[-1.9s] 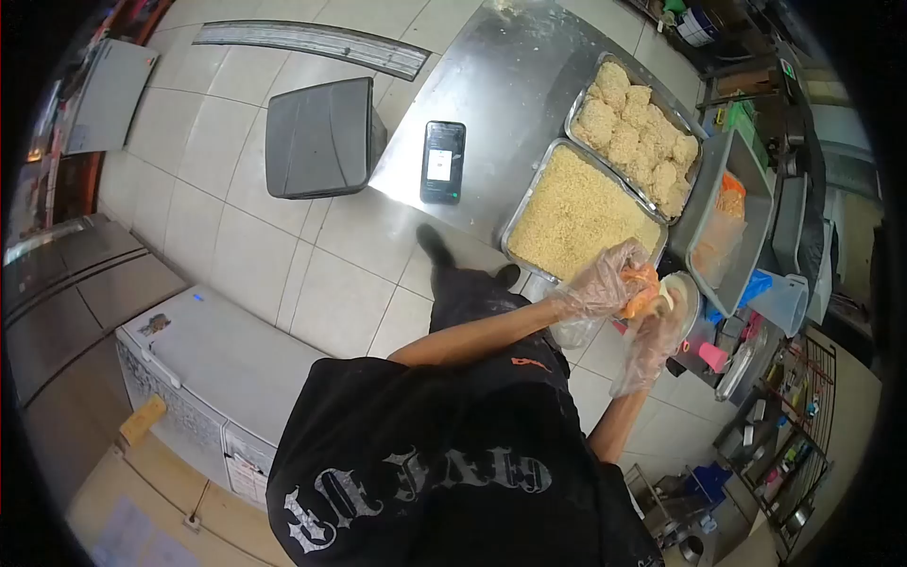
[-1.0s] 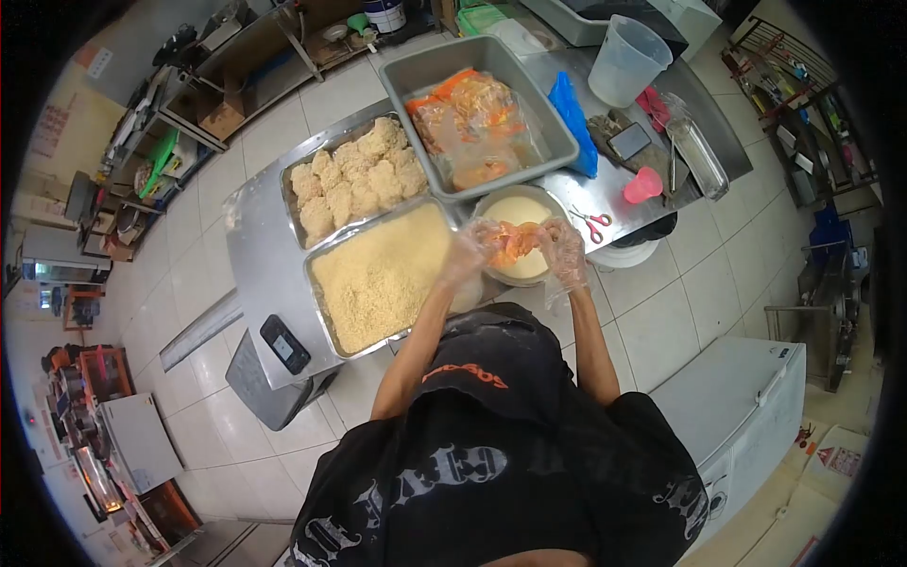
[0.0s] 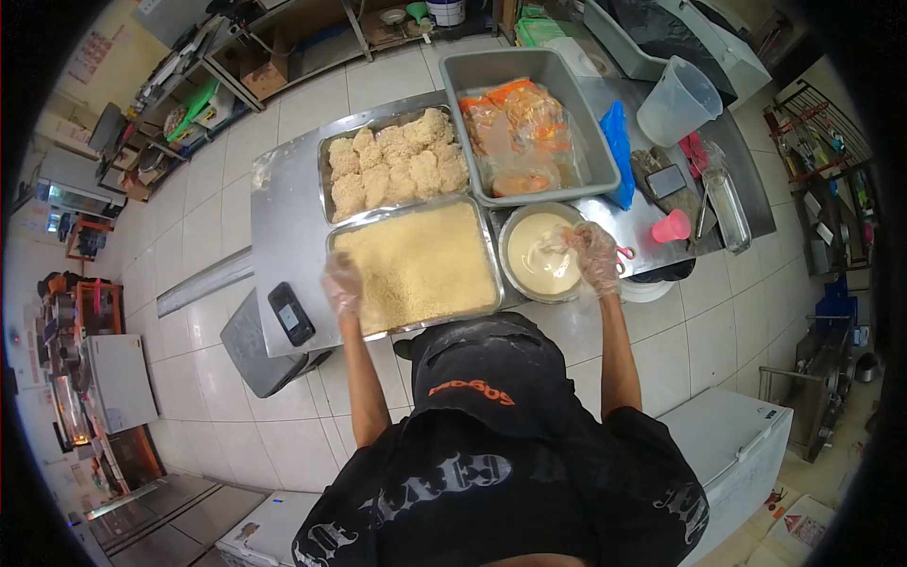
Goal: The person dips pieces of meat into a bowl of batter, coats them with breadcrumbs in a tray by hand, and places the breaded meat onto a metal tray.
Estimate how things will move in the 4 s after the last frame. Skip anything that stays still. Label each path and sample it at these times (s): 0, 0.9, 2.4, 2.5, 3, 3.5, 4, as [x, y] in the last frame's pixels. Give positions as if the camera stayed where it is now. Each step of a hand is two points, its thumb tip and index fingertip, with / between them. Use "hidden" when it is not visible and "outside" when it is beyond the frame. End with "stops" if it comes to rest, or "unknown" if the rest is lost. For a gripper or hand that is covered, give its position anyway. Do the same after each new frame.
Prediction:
marinated meat piece: [556, 245] [577, 236] hidden hidden [441, 254] hidden hidden
left hand: [358, 257]/[345, 249] [342, 270]/[340, 273] [406, 293]/[406, 284] [396, 281]/[393, 266] [404, 288]/[400, 261] [390, 290]/[394, 287] [400, 278]/[391, 254]
right hand: [572, 237]/[579, 236] [596, 227]/[600, 225] [452, 286]/[450, 278] [462, 276]/[462, 266] [434, 261]/[437, 245] [448, 288]/[445, 280] [439, 258]/[449, 241]

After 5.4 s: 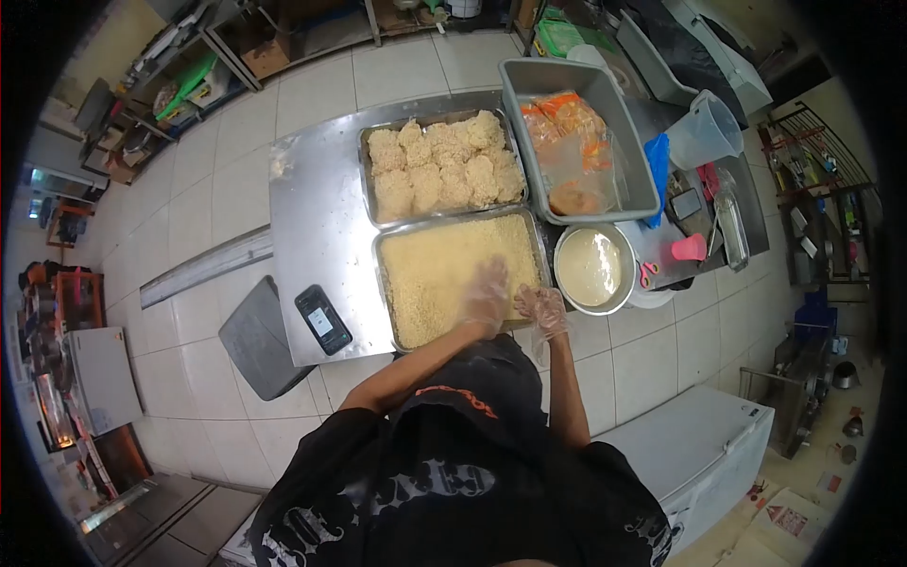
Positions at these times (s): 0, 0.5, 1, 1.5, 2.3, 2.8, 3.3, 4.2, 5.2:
marinated meat piece: hidden hidden hidden [500, 282] [508, 185] [513, 179] stops
marinated meat piece: hidden hidden hidden hidden hidden hidden [604, 196] [602, 272] [593, 267]
left hand: [498, 290]/[504, 263] [475, 274]/[472, 253] [463, 293]/[458, 259] [395, 306]/[390, 273] [385, 299]/[395, 272] [491, 292]/[491, 256] [580, 262]/[569, 228] [607, 270]/[596, 255] [589, 267]/[586, 251]
right hand: [521, 289]/[523, 293] [516, 258]/[516, 255] [500, 264]/[507, 250] [487, 297]/[488, 275] [503, 204]/[506, 206] [579, 193]/[583, 190] [616, 188]/[610, 172] [614, 272]/[620, 262] [606, 269]/[616, 264]

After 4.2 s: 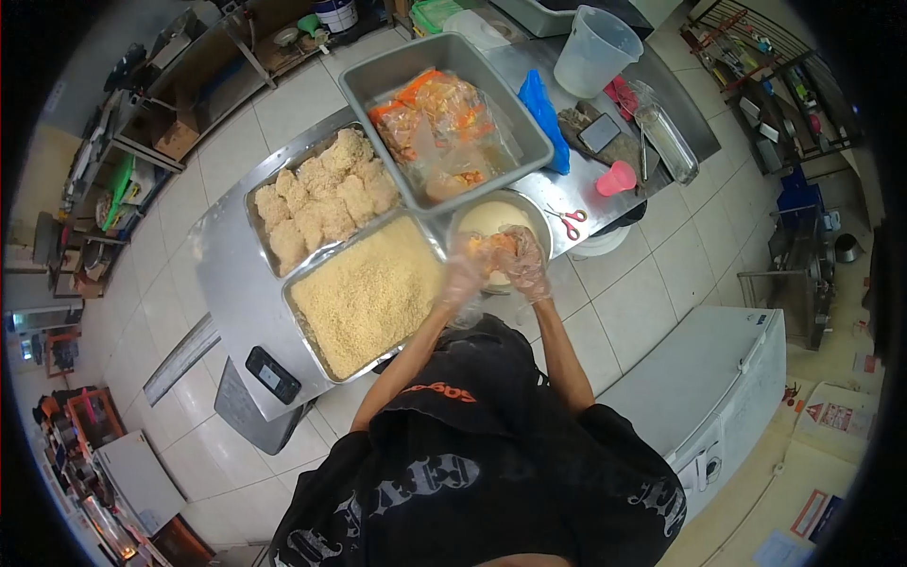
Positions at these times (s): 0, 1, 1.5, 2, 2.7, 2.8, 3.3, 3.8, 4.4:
marinated meat piece: [490, 251] [494, 243] [491, 242] [513, 243] [383, 289] [383, 289] hidden hidden hidden
left hand: [488, 249]/[476, 236] [482, 248]/[475, 232] [407, 275]/[405, 259] [345, 336]/[337, 320] [347, 340]/[342, 328] [355, 331]/[354, 321] [357, 315]/[352, 300] [361, 321]/[354, 305] [358, 330]/[357, 321]
right hand: [499, 248]/[506, 234] [510, 240]/[520, 231] [506, 238]/[517, 232] [527, 230]/[541, 224] [428, 299]/[431, 288] [426, 310]/[427, 299] [402, 308]/[407, 302] [375, 293]/[384, 264] [401, 315]/[397, 311]

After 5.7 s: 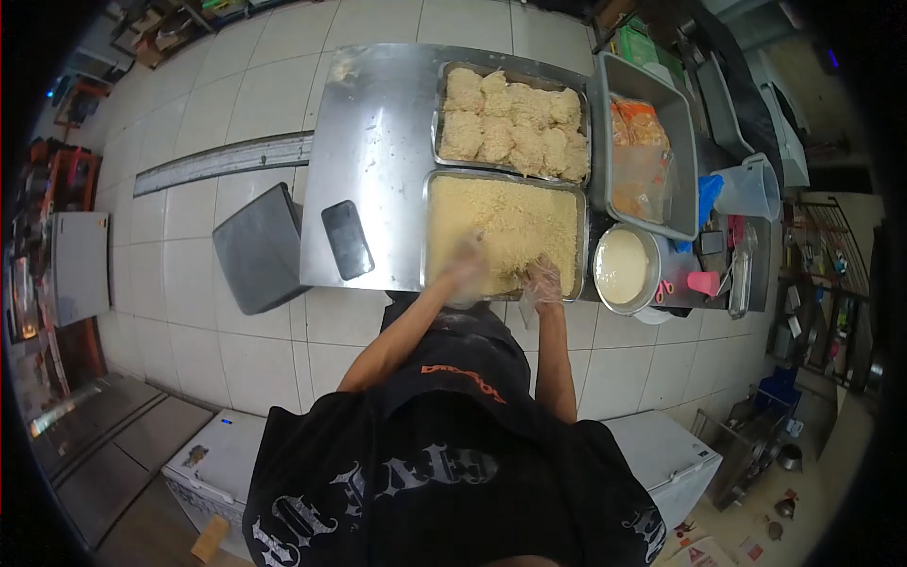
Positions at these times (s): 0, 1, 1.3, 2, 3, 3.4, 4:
marinated meat piece: hidden hidden [562, 234] [557, 182] hidden hidden hidden
left hand: [482, 248]/[480, 237] [534, 246]/[546, 218] [515, 253]/[519, 218] [469, 259]/[465, 220] [537, 254]/[531, 216] [571, 245]/[559, 212] [566, 244]/[557, 212]
right hand: [524, 267]/[523, 259] [564, 232]/[564, 233] [560, 229]/[566, 231] [545, 181]/[556, 175] [632, 170]/[629, 167] [629, 197]/[626, 190] [625, 204]/[624, 194]

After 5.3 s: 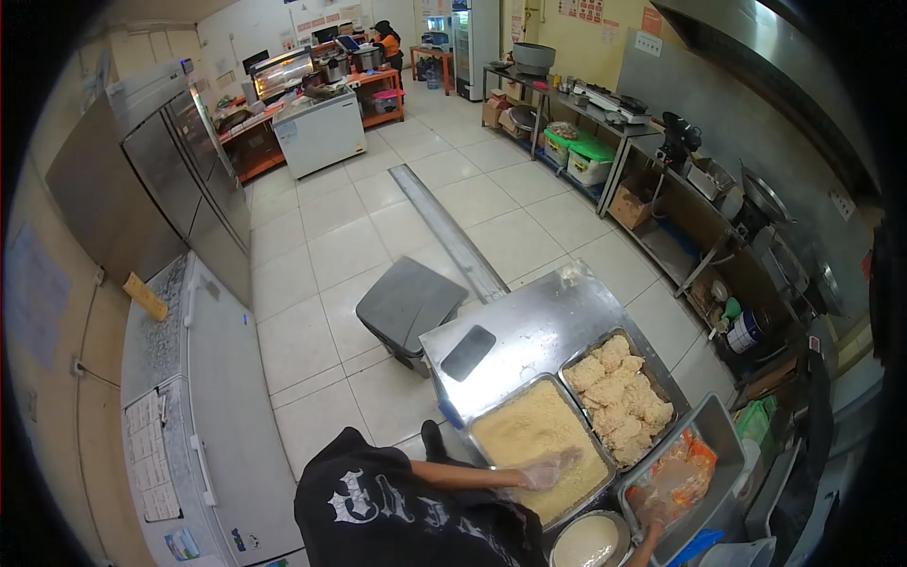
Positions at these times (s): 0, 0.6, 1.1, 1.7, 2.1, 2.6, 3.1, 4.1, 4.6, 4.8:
marinated meat piece: hidden hidden [611, 534] [605, 531] [603, 538] [601, 546] [600, 549] [590, 552] [592, 549] [579, 558]
left hand: [569, 473]/[583, 456] [614, 495]/[627, 483] [620, 524]/[630, 514] [615, 534]/[612, 521] [609, 535]/[605, 534] [611, 551]/[609, 552] [609, 543]/[615, 538] [597, 505]/[602, 495] [592, 487]/[594, 477] [594, 488]/[596, 478]
right hand: [629, 486]/[641, 479] [645, 507]/[661, 499] [626, 534]/[642, 530] [596, 538]/[609, 535] [600, 530]/[610, 527] [604, 553]/[613, 550] [607, 563]/[611, 554] [589, 549]/[593, 552] [594, 555]/[595, 561] [583, 565]/outside

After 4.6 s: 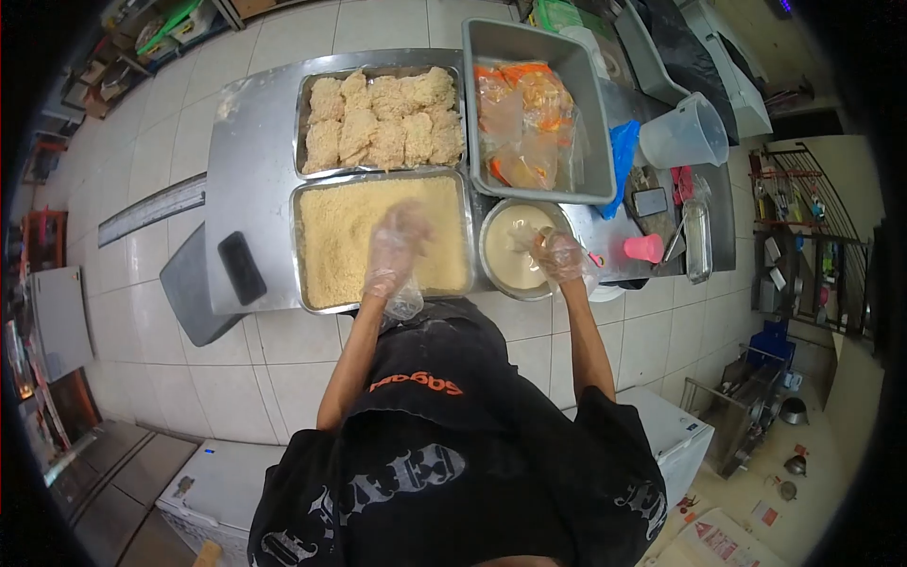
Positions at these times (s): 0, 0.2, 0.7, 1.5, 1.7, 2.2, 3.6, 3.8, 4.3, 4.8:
marinated meat piece: [526, 240] [531, 251] [589, 239] [557, 243] [515, 227] [387, 230] hidden hidden hidden hidden
left hand: [426, 223]/[420, 209] [429, 220]/[423, 206] [389, 241]/[388, 218] [285, 254]/[309, 240] [286, 254]/[308, 242] [346, 274]/[347, 269] [344, 283]/[345, 284] [344, 279]/[344, 280] [380, 245]/[369, 222] [350, 263]/[359, 259]
right hand: [535, 242]/[543, 243] [542, 251]/[547, 254] [601, 251]/[605, 245] [562, 244]/[564, 243] [509, 239]/[516, 231] [420, 271]/[412, 263] [411, 285]/[423, 272] [393, 271]/[400, 267] [405, 234]/[418, 221] [409, 267]/[415, 243]

